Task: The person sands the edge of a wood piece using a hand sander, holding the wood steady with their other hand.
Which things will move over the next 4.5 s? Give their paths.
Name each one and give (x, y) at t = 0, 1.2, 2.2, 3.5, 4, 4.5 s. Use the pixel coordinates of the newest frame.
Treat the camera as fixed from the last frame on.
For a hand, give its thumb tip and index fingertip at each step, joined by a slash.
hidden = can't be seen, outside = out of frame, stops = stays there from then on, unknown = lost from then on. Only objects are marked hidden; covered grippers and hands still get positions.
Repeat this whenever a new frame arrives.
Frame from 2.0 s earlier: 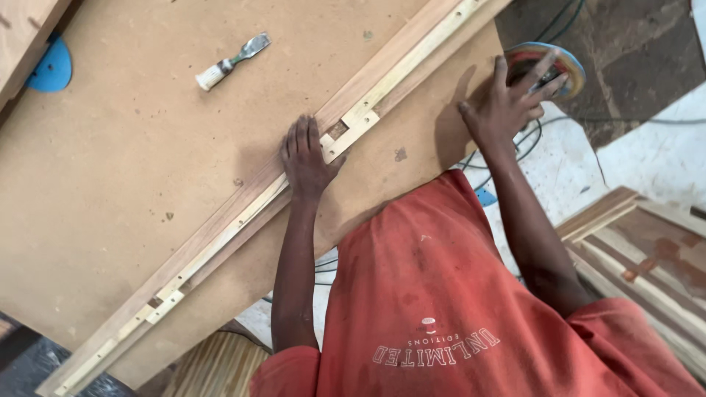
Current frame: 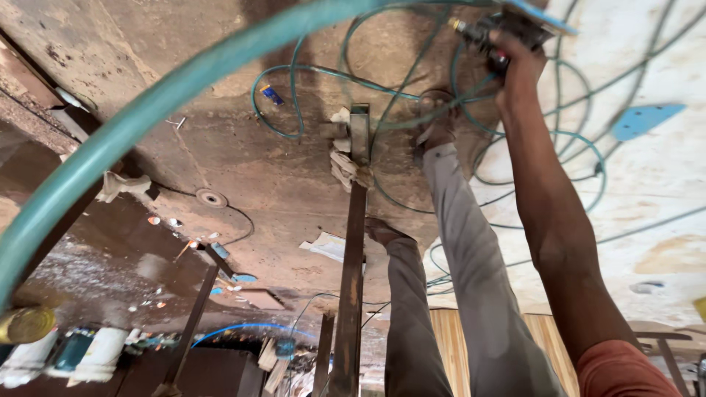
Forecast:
orbital hand sander: (514, 33) (486, 374) (452, 205) (547, 174) stops
long notched wood piece: hidden (292, 253) (292, 253) (314, 273) (313, 283) (326, 269)
left hand: (369, 393)/(316, 354) (439, 354)/(439, 341) (387, 268)/(371, 255) (354, 262)/(322, 249) (342, 270)/(329, 264) (374, 266)/(342, 249)

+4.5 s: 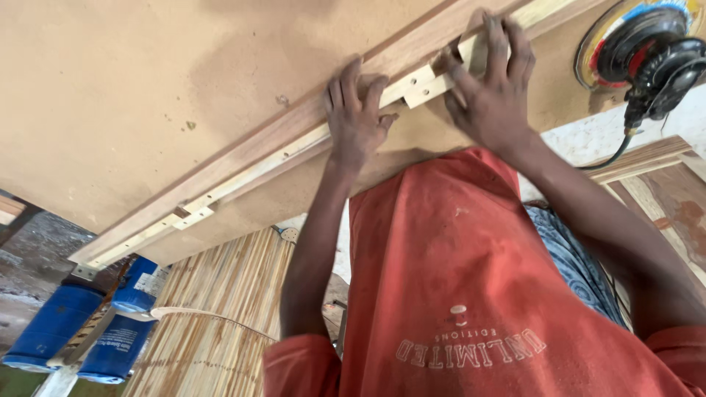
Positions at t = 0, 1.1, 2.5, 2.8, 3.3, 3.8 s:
long notched wood piece: (403, 72) (383, 83) (422, 141) (419, 136) (410, 111) (403, 117)
left hand: (394, 117)/(381, 80) (379, 115)/(351, 67) (360, 182)/(339, 144) (353, 167)/(339, 148) (307, 174)/(293, 146) (303, 178)/(290, 163)

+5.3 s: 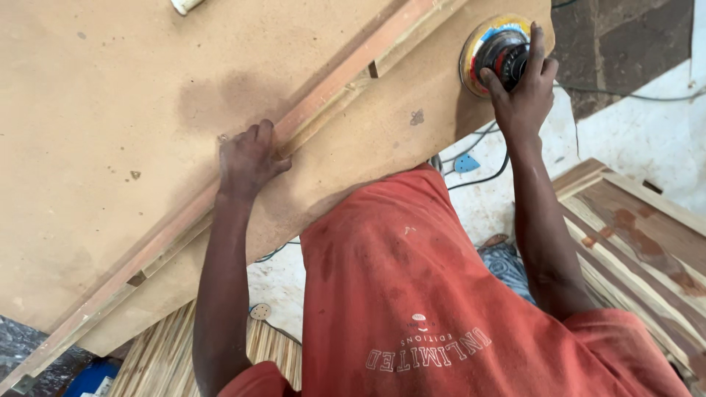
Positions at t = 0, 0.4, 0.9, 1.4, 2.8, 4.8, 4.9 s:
orbital hand sander: (502, 57) (512, 66) (537, 16) (524, 19) outside outside outside
long notched wood piece: (325, 97) (357, 93) (374, 84) (379, 80) (395, 74) (407, 63) (408, 62)
left hand: (290, 163)/(269, 134) (346, 134)/(334, 81) (374, 115)/(362, 76) (374, 114)/(362, 77) (382, 116)/(369, 83) (374, 113)/(357, 92) (375, 112)/(357, 91)
right hand: (483, 78)/(537, 32) (500, 81)/(533, 53) (513, 46)/(542, 14) (505, 53)/(532, 27) (557, 19)/outside outside (562, 27)/outside

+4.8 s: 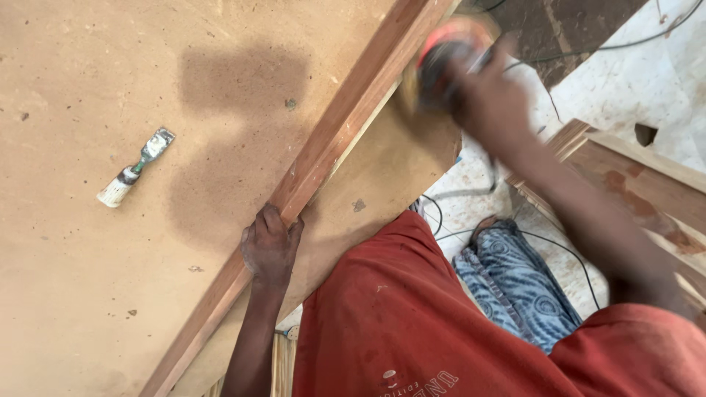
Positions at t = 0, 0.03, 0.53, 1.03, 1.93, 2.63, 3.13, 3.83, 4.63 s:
orbital hand sander: (450, 68) (429, 94) (533, 26) (543, 1) outside (416, 106) (410, 129) (408, 134) (486, 67)
long notched wood piece: (314, 165) (315, 164) (318, 169) (314, 168) (315, 171) (301, 176) (309, 186) (317, 177) (324, 162)
left hand: (298, 220)/(274, 211) (297, 219)/(274, 211) (298, 222)/(271, 208) (300, 223)/(272, 209) (310, 212)/(287, 201) (326, 174)/(310, 162) (315, 205)/(298, 172) (318, 203)/(303, 167) (319, 212)/(299, 187)
right hand: (452, 92)/(447, 58) (436, 118)/(427, 83) (540, 4)/outside outside outside (408, 119)/(424, 94) (403, 143)/(413, 121) (404, 142)/(411, 120) (489, 65)/(512, 34)

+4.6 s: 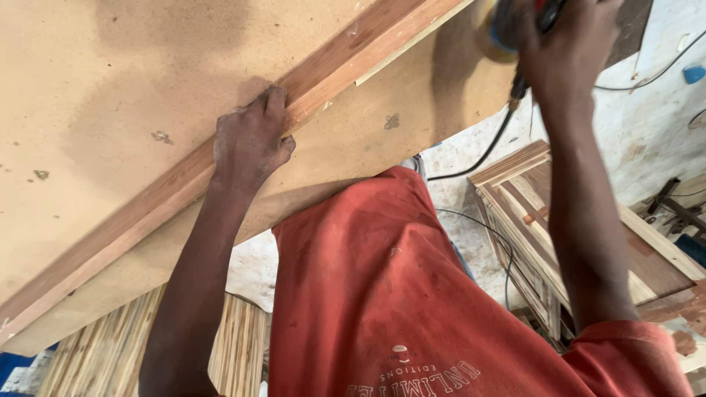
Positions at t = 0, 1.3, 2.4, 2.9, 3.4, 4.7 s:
orbital hand sander: (512, 22) (399, 99) (408, 88) (423, 81) (476, 55) (498, 32)
long notched wood piece: (314, 84) (294, 99) (282, 119) (272, 138) (272, 143) (287, 117)
left hand: (291, 142)/(279, 102) (292, 116)/(308, 63) (300, 117)/(319, 59) (321, 125)/(326, 62) (318, 127)/(332, 69) (327, 115)/(337, 49)
right hand: (515, 21)/outside (384, 113)/(396, 100) (395, 109)/(414, 92) (406, 101)/(426, 85) (472, 72)/(499, 49) (505, 35)/(518, 13)

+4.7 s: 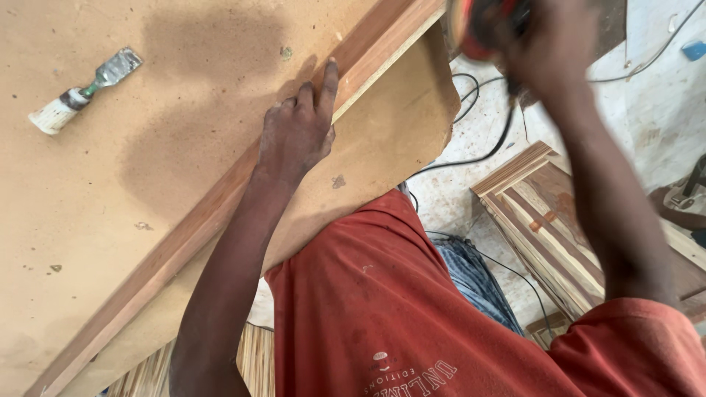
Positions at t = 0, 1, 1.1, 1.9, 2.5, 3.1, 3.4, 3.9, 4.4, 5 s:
orbital hand sander: (490, 24) outside outside outside (415, 51) (444, 34) (452, 20) (426, 34) (394, 74) (314, 145)
long notched wood piece: (287, 135) (293, 137) (293, 136) (290, 133) (285, 127) (277, 132) (273, 136) (268, 132) (267, 139) (254, 142)
left hand: (326, 126)/(328, 62) (309, 155)/(314, 96) (310, 154)/(314, 96) (310, 147)/(313, 90) (337, 103)/(319, 54) (336, 84)/(326, 53) (331, 81)/(324, 51) (328, 74)/(322, 42) (276, 133)/(270, 113) (196, 217)/(174, 222)

